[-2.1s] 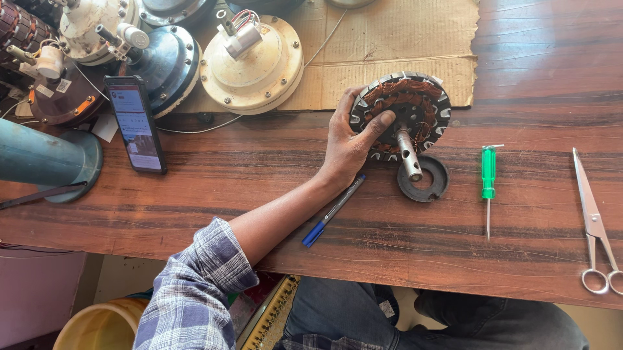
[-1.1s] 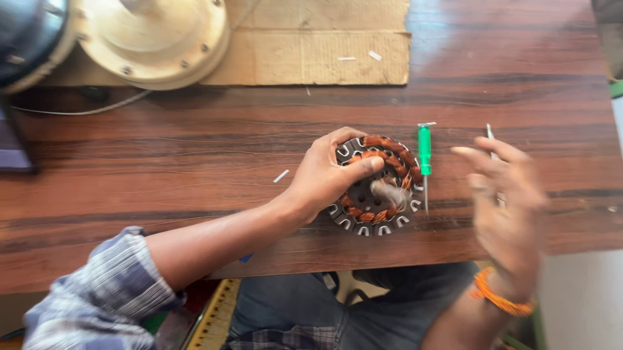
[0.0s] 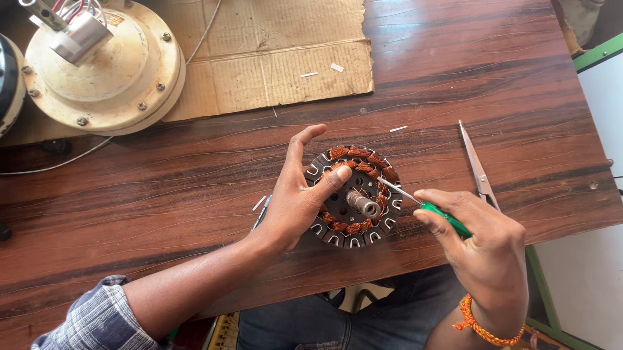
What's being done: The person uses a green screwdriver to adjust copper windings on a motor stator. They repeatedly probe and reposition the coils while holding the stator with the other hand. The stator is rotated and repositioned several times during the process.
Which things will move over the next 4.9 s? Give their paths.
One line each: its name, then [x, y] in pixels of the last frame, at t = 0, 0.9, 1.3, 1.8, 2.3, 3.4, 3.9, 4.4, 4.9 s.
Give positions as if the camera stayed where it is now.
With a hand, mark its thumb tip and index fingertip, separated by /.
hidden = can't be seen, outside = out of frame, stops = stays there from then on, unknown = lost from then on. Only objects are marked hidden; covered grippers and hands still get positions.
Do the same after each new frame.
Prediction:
motor stator with copper windings: [353, 196] [345, 193] [343, 194] [340, 193] [343, 194] [344, 195] stops
green screwdriver: [424, 205] [407, 193] [392, 188] [390, 186] [485, 186] [384, 172] [383, 172] [398, 167] [401, 163]
left hand: [347, 170]/[324, 127] [339, 168]/[314, 126] [339, 172]/[311, 124] [338, 174]/[307, 124] [340, 178]/[308, 123] [343, 174]/[312, 117] [340, 177]/[307, 123] [345, 180]/[313, 124] [345, 182]/[312, 124]
right hand: [419, 209]/[424, 188] [398, 194]/[397, 173] [395, 185]/[389, 172] [397, 178]/[386, 171] [435, 187]/[448, 164] [362, 173]/[376, 148] [365, 169]/[372, 149] [372, 159]/[383, 144] [381, 155]/[385, 149]

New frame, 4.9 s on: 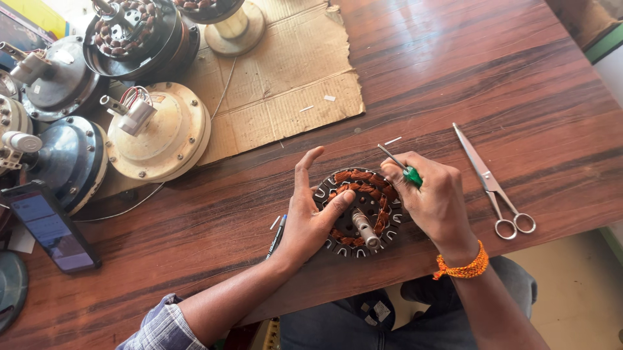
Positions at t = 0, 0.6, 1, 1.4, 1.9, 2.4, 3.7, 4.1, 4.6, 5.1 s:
green screwdriver: [408, 171] [420, 201] [416, 199] [419, 191] [420, 176] [436, 156] [408, 139] [420, 196] [410, 185] [413, 164]
left hand: [352, 196]/[319, 149] [355, 193]/[325, 147] [354, 193]/[323, 148] [354, 192]/[326, 147] [358, 186]/[330, 140] [359, 191]/[329, 142] [360, 190]/[325, 140] [355, 188]/[321, 142] [357, 188]/[322, 142] [360, 186]/[326, 139]
right hand: [384, 166]/[390, 160] [409, 207]/[409, 191] [409, 203]/[408, 187] [405, 194]/[403, 177] [403, 191]/[402, 170] [434, 157]/[420, 155] [399, 157]/[394, 129] [407, 200]/[407, 181] [401, 188]/[398, 179] [401, 162]/[406, 171]

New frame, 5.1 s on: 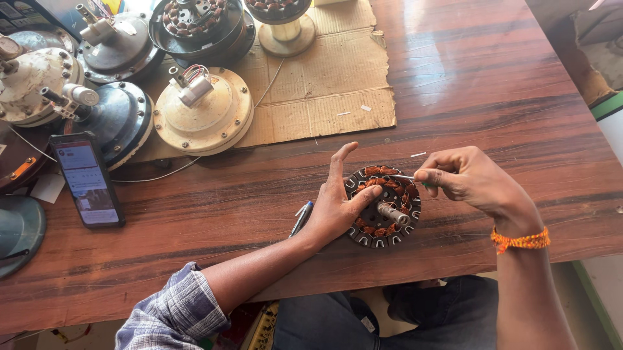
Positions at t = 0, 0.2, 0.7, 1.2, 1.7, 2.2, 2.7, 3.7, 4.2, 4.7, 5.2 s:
motor stator with copper windings: [381, 206] [381, 205] [382, 206] [387, 206] [389, 210] [354, 164] [382, 186] [391, 189] stops
green screwdriver: [423, 182] [419, 177] [452, 168] [395, 166] [400, 174] stops
left hand: [380, 188]/[354, 143] [380, 188]/[354, 143] [380, 188]/[355, 142] [385, 188]/[359, 140] [389, 193]/[363, 140] [345, 163]/[303, 102] [371, 198]/[384, 167] [376, 208]/[396, 160] [372, 198]/[393, 163] stops
right hand: [418, 174]/[420, 184] [413, 170]/[414, 180] [449, 154]/[436, 156] [410, 171]/[413, 155] [400, 152]/[399, 160] [418, 143]/[418, 156] [441, 136]/[434, 154] [427, 138]/[426, 149] stops

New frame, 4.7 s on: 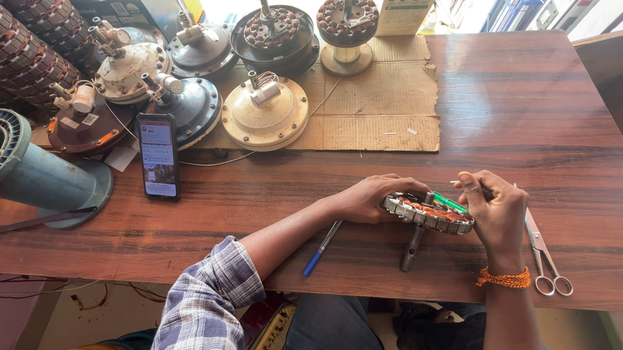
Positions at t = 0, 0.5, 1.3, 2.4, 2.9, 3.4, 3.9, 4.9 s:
left hand: [406, 221]/[430, 190] [407, 221]/[433, 189] [403, 223]/[427, 193] [431, 250]/[455, 222] [429, 248]/[428, 217] [418, 244]/[437, 216] [417, 241]/[435, 214] [425, 240]/[445, 217]

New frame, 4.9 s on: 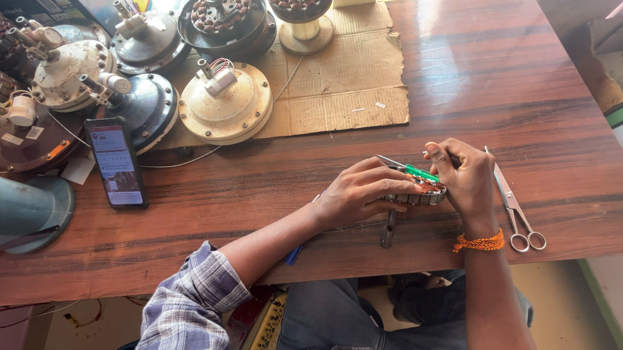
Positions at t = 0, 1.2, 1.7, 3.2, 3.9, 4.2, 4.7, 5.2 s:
motor stator with copper windings: [406, 190] [413, 196] [414, 196] [413, 194] [424, 193] [423, 193] [419, 193] [417, 191]
left hand: [402, 214]/[419, 188] [405, 213]/[415, 184] [407, 215]/[414, 184] [405, 178]/[404, 111] [426, 212]/[424, 185] [428, 213]/[422, 186] [433, 178]/[400, 109] [422, 183]/[436, 124]
right hand: [428, 143]/[430, 156] [440, 222]/[438, 226] [559, 278]/[528, 274] [419, 219]/[419, 216] [474, 214]/[475, 209] [450, 175]/[456, 172] [430, 157]/[433, 154] [423, 205]/[433, 205]

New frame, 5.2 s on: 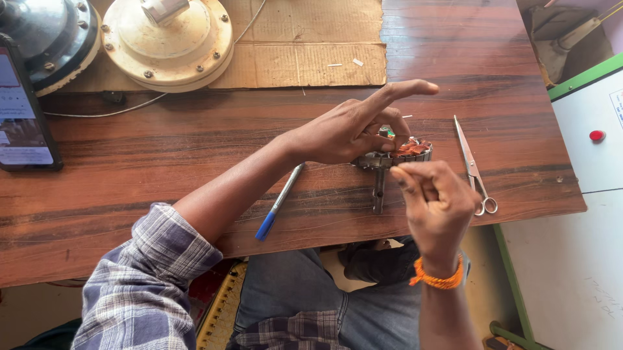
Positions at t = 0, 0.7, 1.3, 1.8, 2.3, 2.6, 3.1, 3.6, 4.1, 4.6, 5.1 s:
motor stator with copper windings: [391, 156] [391, 152] [393, 158] [381, 151] [379, 157] [385, 155] [376, 145] [376, 145] [387, 154] [384, 163] [381, 152]
left hand: [396, 148]/[422, 84] [398, 177]/[418, 124] [399, 174]/[408, 148] [402, 161]/[389, 107] [387, 142]/[407, 62] [379, 140]/[405, 70] [370, 111]/[376, 42] outside [401, 175]/[407, 143] [395, 178]/[389, 150] [403, 169]/[389, 103]
right hand: [397, 170]/[406, 170] [393, 182]/[398, 190] [437, 153]/[442, 154] [408, 134]/[407, 131] [397, 150]/[402, 146] [383, 175]/[388, 178] [388, 178]/[388, 172] [384, 176]/[385, 178] [406, 177]/[406, 175] [408, 146]/[417, 151] [406, 127]/[410, 128]

